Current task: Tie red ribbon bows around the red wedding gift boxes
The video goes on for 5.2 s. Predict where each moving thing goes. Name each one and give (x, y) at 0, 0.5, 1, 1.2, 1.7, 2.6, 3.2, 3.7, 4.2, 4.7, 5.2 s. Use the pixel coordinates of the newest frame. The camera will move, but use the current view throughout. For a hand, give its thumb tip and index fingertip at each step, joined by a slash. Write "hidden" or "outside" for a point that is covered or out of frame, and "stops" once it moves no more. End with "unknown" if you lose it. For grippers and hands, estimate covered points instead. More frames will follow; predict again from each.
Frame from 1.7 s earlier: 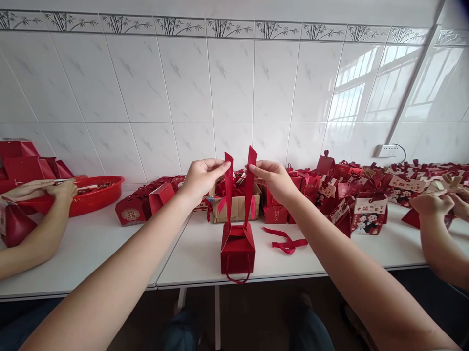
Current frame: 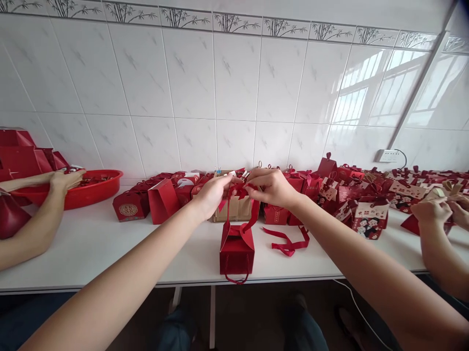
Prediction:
red satin ribbon threaded through box: (239, 192) (241, 185) (238, 219) (238, 229) (238, 235) (242, 233) (242, 235) (245, 235) (250, 227) (247, 233) (246, 231)
left hand: (236, 175)/(244, 181) (235, 190)/(241, 183) (193, 205)/(194, 198) (184, 225)/(180, 224) (184, 239)/(177, 247) (234, 233)/(227, 229) (236, 234)/(220, 242) (235, 235)/(228, 230) (249, 214)/(248, 216) (241, 214)/(238, 217) (237, 228)/(222, 239)
right hand: (246, 187)/(252, 197) (249, 180)/(249, 190) (285, 216)/(297, 232) (295, 233)/(302, 246) (300, 239)/(306, 253) (256, 229)/(260, 238) (258, 234)/(264, 244) (263, 222)/(261, 224) (255, 225)/(251, 218) (249, 226)/(250, 228) (246, 227)/(249, 233)

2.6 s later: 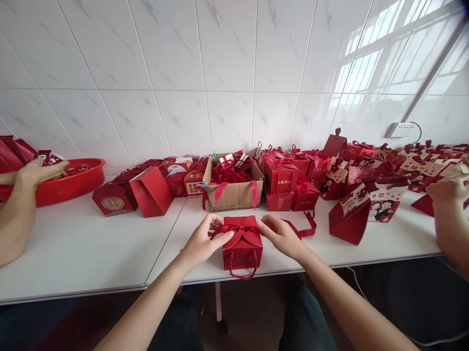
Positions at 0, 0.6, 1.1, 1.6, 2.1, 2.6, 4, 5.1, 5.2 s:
red gift box with rope handle: (243, 244) (242, 245) (241, 249) (242, 255) (243, 253) (243, 251) (242, 259) stops
red satin ribbon threaded through box: (242, 228) (242, 231) (245, 231) (252, 223) (248, 230) (247, 227) (242, 229) stops
left hand: (232, 230)/(224, 224) (236, 231)/(217, 240) (234, 231)/(226, 224) (250, 208)/(248, 209) (240, 208)/(236, 211) (236, 225)/(219, 237) (236, 230)/(234, 231) (234, 227)/(235, 233) (237, 226)/(236, 228)
right hand: (258, 224)/(263, 232) (261, 229)/(268, 240) (267, 217)/(265, 219) (258, 222)/(253, 213) (251, 223)/(252, 224) (247, 223)/(250, 229) (238, 225)/(250, 219) (240, 231)/(245, 244) (241, 230)/(245, 241)

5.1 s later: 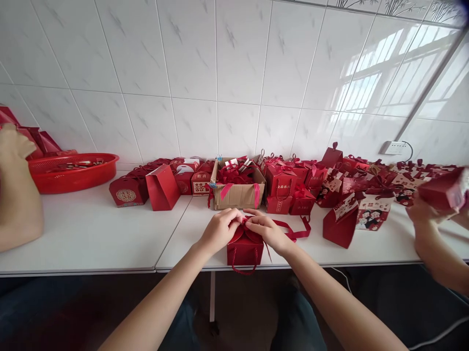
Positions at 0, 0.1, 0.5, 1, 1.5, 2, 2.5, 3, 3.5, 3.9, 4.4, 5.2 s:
left hand: (238, 220)/(238, 225) (241, 220)/(240, 221) (243, 227)/(245, 225) (241, 227)/(247, 229) (239, 224)/(245, 226) (239, 223)/(244, 223) (234, 221)/(241, 221) (235, 217)/(243, 217) (236, 223)/(241, 221) (240, 218)/(244, 213) (240, 215)/(239, 218) (245, 217)/(233, 225)
right hand: (244, 223)/(247, 234) (245, 221)/(247, 232) (246, 222)/(243, 229) (255, 217)/(254, 221) (254, 220)/(249, 221) (256, 215)/(249, 214) (260, 228)/(237, 226) (257, 233)/(237, 235) stops

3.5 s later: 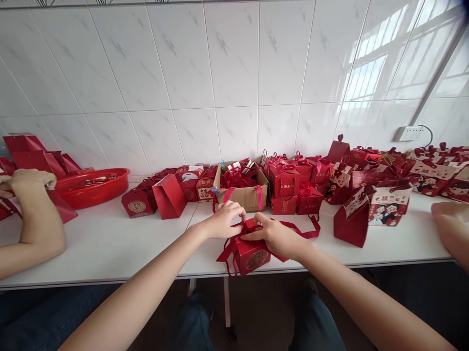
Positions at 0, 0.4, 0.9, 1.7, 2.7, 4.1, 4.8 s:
red satin ribbon threaded through box: (243, 229) (242, 229) (241, 230) (241, 231) (249, 232) (247, 236) (253, 235)
left hand: (240, 227)/(245, 225) (243, 223)/(247, 216) (243, 220)/(242, 222) (247, 221)/(237, 230) (256, 226)/(232, 228) (258, 235)/(245, 234) (259, 236)/(251, 231)
right hand: (263, 236)/(241, 241) (263, 236)/(241, 240) (261, 236)/(241, 241) (262, 235)/(240, 241) (260, 227)/(261, 225) (260, 216)/(272, 225) (261, 217)/(270, 227)

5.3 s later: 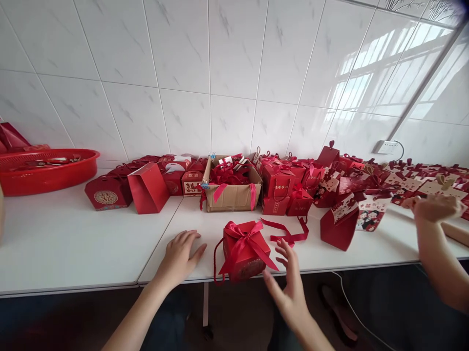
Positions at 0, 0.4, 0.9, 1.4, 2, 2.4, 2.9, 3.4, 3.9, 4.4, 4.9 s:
red gift box with rope handle: (244, 252) (246, 246) (315, 202) (306, 179) (306, 183) (305, 184) (323, 185) stops
red satin ribbon threaded through box: (244, 239) (245, 235) (330, 194) (312, 170) (311, 170) (308, 170) (327, 173) stops
red gift box with bow and gold lettering: (278, 182) (278, 182) (278, 182) (278, 182) (278, 182) (278, 182) (278, 182) (278, 182) (279, 182) (297, 182) (299, 182)
red gift box with gold side print: (276, 205) (276, 205) (276, 205) (276, 205) (276, 205) (276, 205) (276, 205) (276, 205) (268, 203) (284, 202) (286, 201)
right hand: (268, 269)/(281, 241) (234, 272)/(275, 248) (307, 229)/(366, 219) (294, 190)/(316, 178) (290, 197)/(321, 186) (289, 199)/(320, 186) (308, 200)/(341, 192) (299, 197)/(335, 187) (269, 199)/(297, 185) (286, 198)/(316, 189) (288, 197)/(316, 188)

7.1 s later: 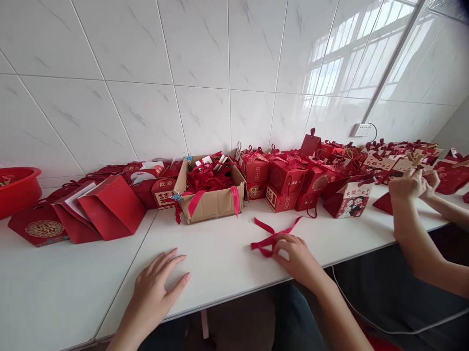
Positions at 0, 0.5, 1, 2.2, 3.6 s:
red satin ribbon strip: (270, 242) (278, 224) (286, 207) (250, 220) (250, 220)
plain red triangular gift box: (113, 208) (113, 208) (112, 211) (128, 209) (200, 273)
printed wedding card: hidden hidden hidden (214, 153) (222, 251)
left hand: (184, 274)/(185, 260) (143, 239)/(131, 231) (105, 203)/(73, 192) (137, 214)/(112, 210) (186, 248)/(183, 246)

